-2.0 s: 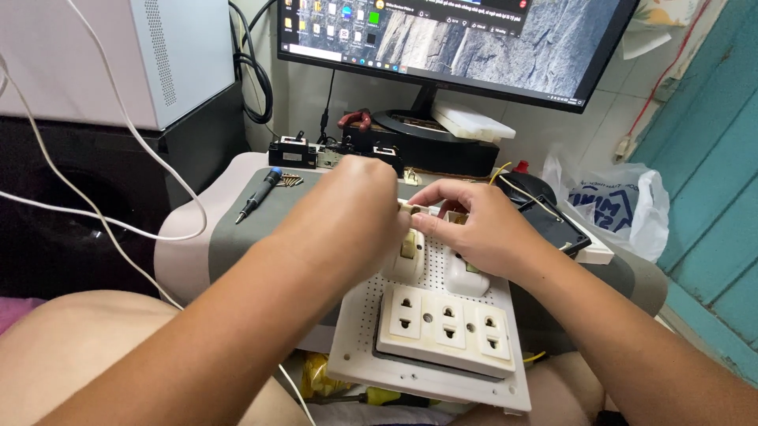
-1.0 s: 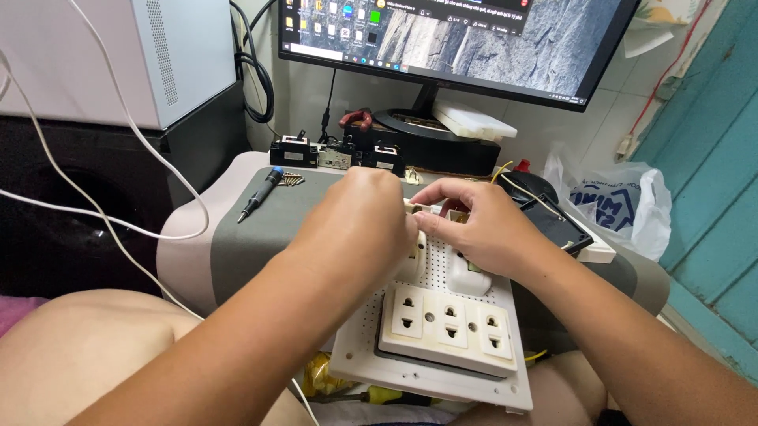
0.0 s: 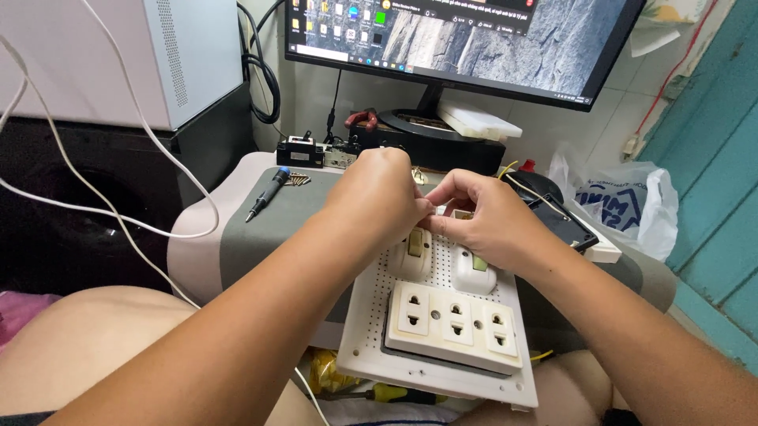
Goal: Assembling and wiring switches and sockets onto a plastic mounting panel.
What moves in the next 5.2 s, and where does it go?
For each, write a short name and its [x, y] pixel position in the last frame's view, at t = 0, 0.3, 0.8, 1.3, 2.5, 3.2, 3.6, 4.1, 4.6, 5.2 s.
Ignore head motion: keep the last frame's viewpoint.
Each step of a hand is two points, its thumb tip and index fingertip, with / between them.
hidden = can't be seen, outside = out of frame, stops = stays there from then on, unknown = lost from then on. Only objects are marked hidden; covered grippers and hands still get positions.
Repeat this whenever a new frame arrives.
black-handled screwdriver: hidden hidden hidden hidden [423, 191] [419, 200] [417, 200] [412, 193] [414, 202] [409, 138]
left hand: [417, 203]/[413, 207] [416, 205]/[412, 208] [400, 210]/[404, 217] [399, 206]/[405, 218] [433, 42]/[457, 20] [436, 65]/[457, 51] [432, 66]/[456, 53] [415, 59]/[435, 42] [448, 65]/[466, 59] [438, 116]/[424, 96]

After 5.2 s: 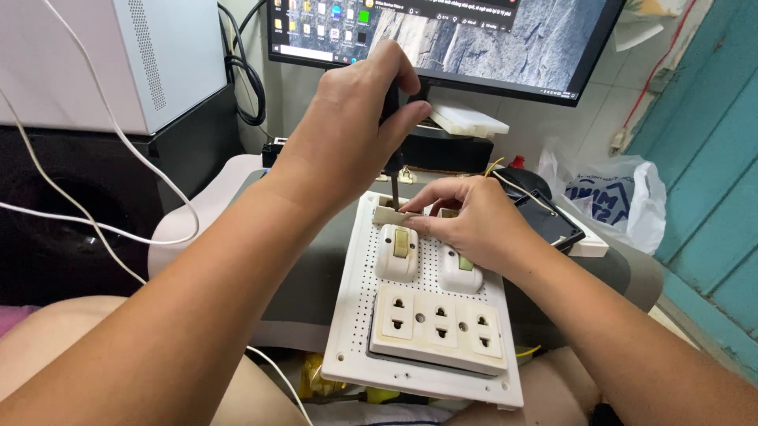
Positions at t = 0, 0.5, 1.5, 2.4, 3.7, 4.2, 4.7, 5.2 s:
black-handled screwdriver: [392, 136] [402, 136] [419, 139] [415, 139] [419, 137] [417, 138] [422, 139] [426, 141]
left hand: [421, 112]/[405, 92] [428, 123]/[449, 81] [434, 131]/[456, 83] [432, 125]/[445, 83] [438, 136]/[450, 87] [431, 128]/[447, 83] [425, 130]/[451, 81] [448, 132]/[460, 97]
right hand: [407, 230]/[404, 217] [408, 228]/[417, 198] [406, 227]/[409, 208] stops

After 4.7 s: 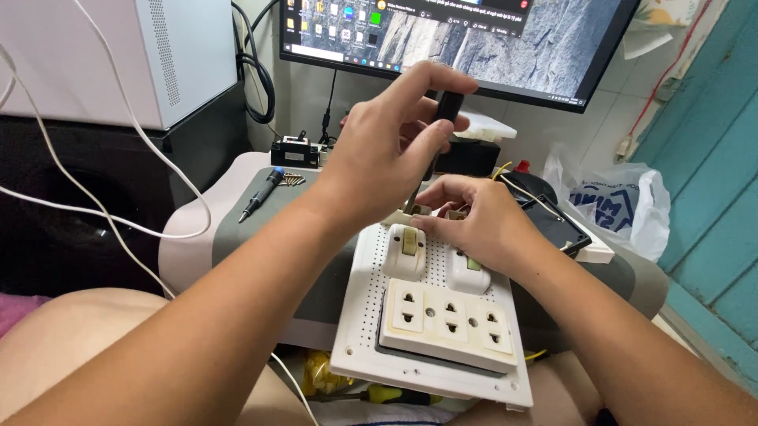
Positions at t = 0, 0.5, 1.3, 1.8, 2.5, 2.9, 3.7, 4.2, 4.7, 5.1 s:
left hand: [438, 135]/[466, 88] [461, 138]/[474, 104] [450, 131]/[477, 95] [452, 132]/[467, 97] [450, 130]/[461, 99] [448, 137]/[462, 103] [439, 136]/[463, 97] [447, 132]/[459, 104] [451, 137]/[466, 115] [453, 138]/[465, 109]

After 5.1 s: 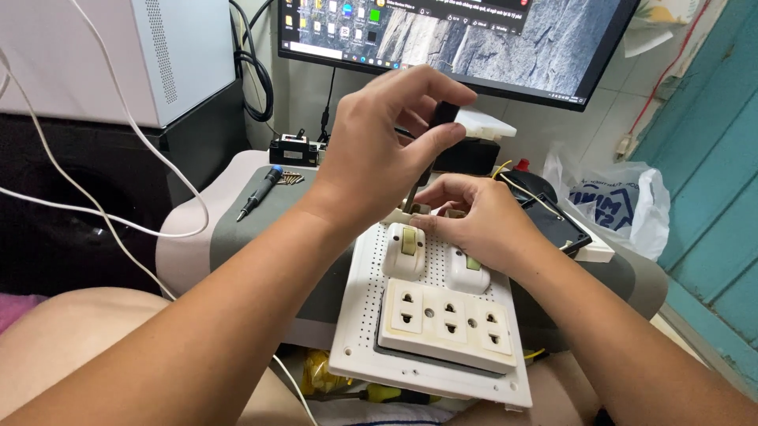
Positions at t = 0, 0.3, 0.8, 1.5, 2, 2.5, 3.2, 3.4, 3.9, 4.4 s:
white perforated panel with switches and sockets: [431, 297] [431, 296] [433, 297] [432, 296] [431, 296] [432, 295] [435, 277] [428, 265] stops
black-handled screwdriver: [432, 150] [434, 149] [432, 150] [416, 146] [417, 148] [418, 147] hidden hidden hidden hidden
left hand: [455, 138]/[467, 108] [456, 144]/[471, 106] [450, 133]/[470, 103] [436, 132]/[458, 95] [437, 137]/[463, 110] [427, 148]/[451, 114] [343, 189]/[341, 164] [360, 171]/[363, 164] [368, 199]/[366, 192] [368, 203]/[365, 195]
right hand: [414, 230]/[417, 210] [413, 229]/[418, 210] [413, 229]/[418, 210] [415, 227]/[415, 209] [414, 227]/[414, 208] [412, 226]/[414, 208] [409, 223]/[405, 200] [407, 213]/[400, 194] [402, 171]/[393, 167] [384, 183]/[387, 175]

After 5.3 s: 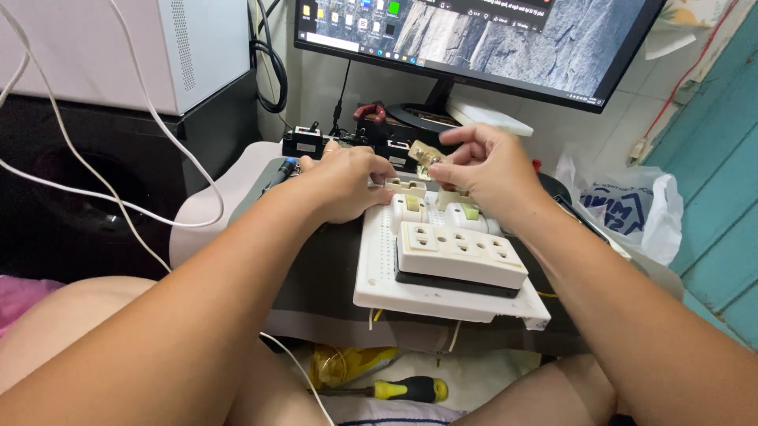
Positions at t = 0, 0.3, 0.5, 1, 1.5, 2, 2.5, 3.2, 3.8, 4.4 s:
cream fuse cover with brass contacts: [426, 155] [419, 165] [416, 165] [412, 176] [413, 179] [411, 180] [409, 182] [413, 181] [397, 179] [402, 179]
cream fuse cover with brass contacts: hidden hidden hidden hidden hidden hidden hidden [424, 172] [422, 170] [455, 165]
left hand: [386, 197]/[389, 185] [390, 199]/[384, 184] [404, 173]/[394, 160] [390, 173]/[400, 173] [390, 176]/[398, 173] [388, 180]/[396, 176] [386, 184]/[395, 180] [388, 191]/[392, 183] [384, 189]/[407, 180] [387, 190]/[410, 178]
right hand: [430, 176]/[446, 142] [430, 183]/[430, 154] [427, 187]/[428, 155] [422, 182]/[414, 161] [423, 193]/[419, 174] [419, 194]/[416, 179] [420, 194]/[416, 182] [426, 168]/[424, 157] [432, 178]/[444, 176] [472, 171]/[463, 149]

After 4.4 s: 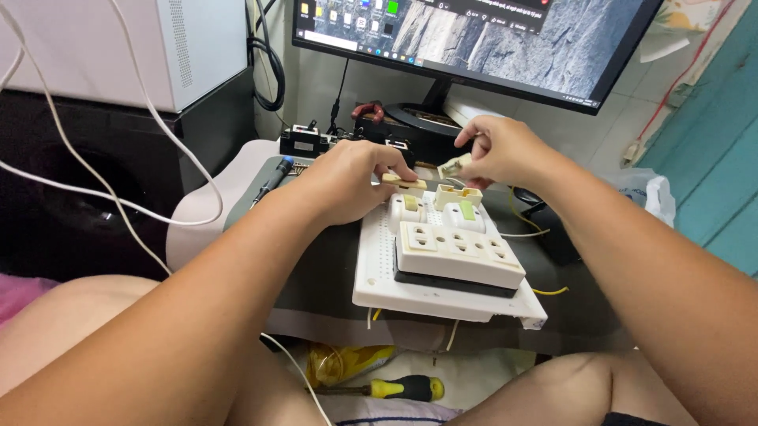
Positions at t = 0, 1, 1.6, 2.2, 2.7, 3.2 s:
cream fuse cover with brass contacts: [454, 167] [462, 186] [485, 157] [489, 195] [493, 197] hidden
right hand: [471, 173]/[463, 151] [467, 200]/[459, 198] [487, 163]/[469, 157] [477, 215]/[476, 213] [474, 216]/[477, 215] [453, 164]/[458, 177]

